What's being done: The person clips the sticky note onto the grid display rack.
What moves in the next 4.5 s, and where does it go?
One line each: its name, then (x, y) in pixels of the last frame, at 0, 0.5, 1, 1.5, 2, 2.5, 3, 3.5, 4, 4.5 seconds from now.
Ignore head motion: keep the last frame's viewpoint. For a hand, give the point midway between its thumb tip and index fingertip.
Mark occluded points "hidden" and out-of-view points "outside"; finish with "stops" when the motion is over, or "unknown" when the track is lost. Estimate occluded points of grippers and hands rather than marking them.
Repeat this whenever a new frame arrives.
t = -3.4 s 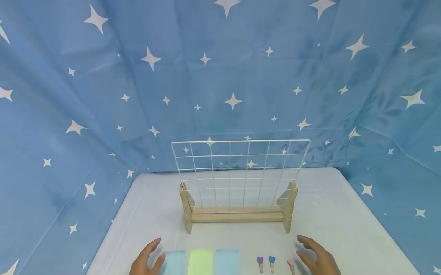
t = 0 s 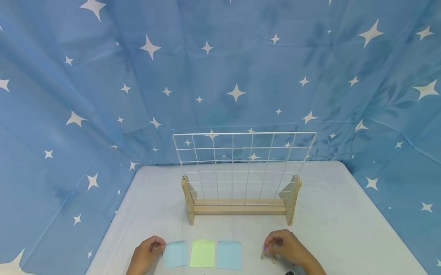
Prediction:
light blue sticky note: (176, 254) (173, 243) (175, 237) (177, 235) (178, 235) (180, 232) (179, 230) (180, 229) (181, 227) (182, 224)
purple heart clothespin: (263, 252) (267, 240) (267, 233) (268, 227) (269, 222) (270, 220) (268, 215) (264, 212) (263, 206) (261, 203)
left hand: (168, 247) (163, 238) (165, 230) (166, 229) (167, 228) (169, 227) (168, 225) (169, 223) (171, 221) (172, 217)
right hand: (269, 251) (271, 241) (271, 234) (272, 227) (272, 223) (271, 219) (270, 215) (267, 211) (266, 205) (264, 203)

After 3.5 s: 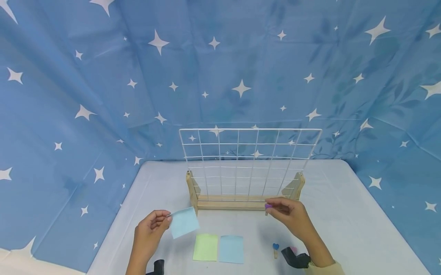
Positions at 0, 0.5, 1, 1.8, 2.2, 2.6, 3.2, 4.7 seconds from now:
light blue sticky note: (185, 222) (186, 221) (186, 218) (189, 211) (190, 209) (192, 205) (195, 203) (202, 189)
purple heart clothespin: (267, 208) (267, 202) (265, 199) (261, 193) (259, 190) (257, 188) (250, 186) (242, 178)
left hand: (174, 216) (176, 215) (176, 211) (178, 206) (180, 201) (183, 197) (185, 194) (192, 181)
right hand: (270, 207) (270, 201) (268, 199) (264, 193) (263, 191) (260, 189) (254, 186) (246, 177)

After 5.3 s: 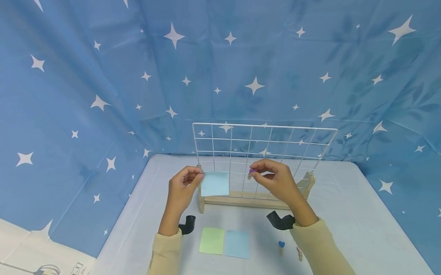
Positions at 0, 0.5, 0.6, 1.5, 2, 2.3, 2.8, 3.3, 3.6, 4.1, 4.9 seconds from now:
light blue sticky note: (215, 183) (217, 181) (217, 180) (218, 173) (218, 170) (219, 168) (220, 165) (220, 162) (221, 159) (221, 155) (221, 152)
purple heart clothespin: (251, 173) (250, 170) (249, 170) (245, 164) (241, 161) (237, 158) (236, 153) (235, 151) (234, 148) (232, 146) (230, 141)
left hand: (206, 175) (208, 171) (208, 170) (210, 162) (210, 159) (212, 157) (212, 154) (212, 151) (212, 149) (211, 146) (212, 142)
right hand: (254, 173) (253, 170) (253, 169) (249, 162) (244, 159) (240, 157) (239, 152) (239, 149) (239, 147) (237, 144) (235, 140)

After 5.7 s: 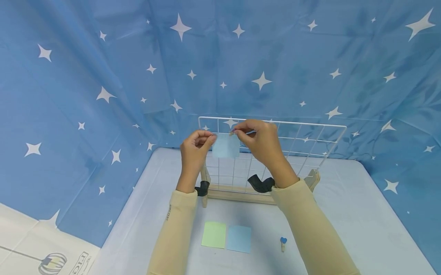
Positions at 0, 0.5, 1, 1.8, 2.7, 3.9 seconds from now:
left hand: (218, 136) (218, 136) (219, 136) (217, 136) (213, 144) (216, 165)
right hand: (238, 130) (234, 130) (231, 130) (234, 129) (242, 145) (255, 170)

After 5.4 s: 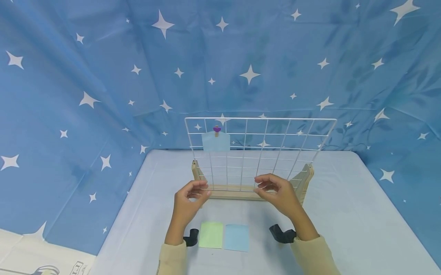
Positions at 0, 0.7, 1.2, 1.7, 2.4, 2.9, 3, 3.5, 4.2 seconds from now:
left hand: (212, 188) (212, 197) (213, 203) (213, 208) (213, 213) (212, 215) (212, 216) (210, 218) (207, 219)
right hand: (258, 187) (265, 194) (267, 200) (269, 205) (274, 214) (277, 220) (278, 221) (284, 225) (284, 234)

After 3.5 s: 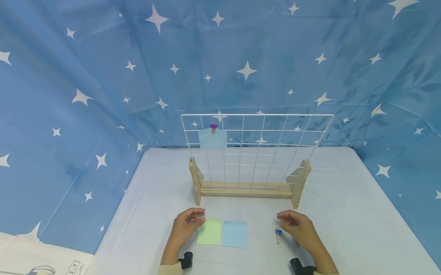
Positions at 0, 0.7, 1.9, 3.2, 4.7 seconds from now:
light green sticky note: (209, 232) (209, 232) (207, 231) (211, 219) (219, 207)
blue heart clothespin: (278, 235) (278, 235) (280, 234) (281, 211) (286, 198)
left hand: (208, 216) (205, 217) (200, 220) (205, 207) (213, 195)
right hand: (282, 221) (282, 230) (283, 234) (285, 211) (289, 196)

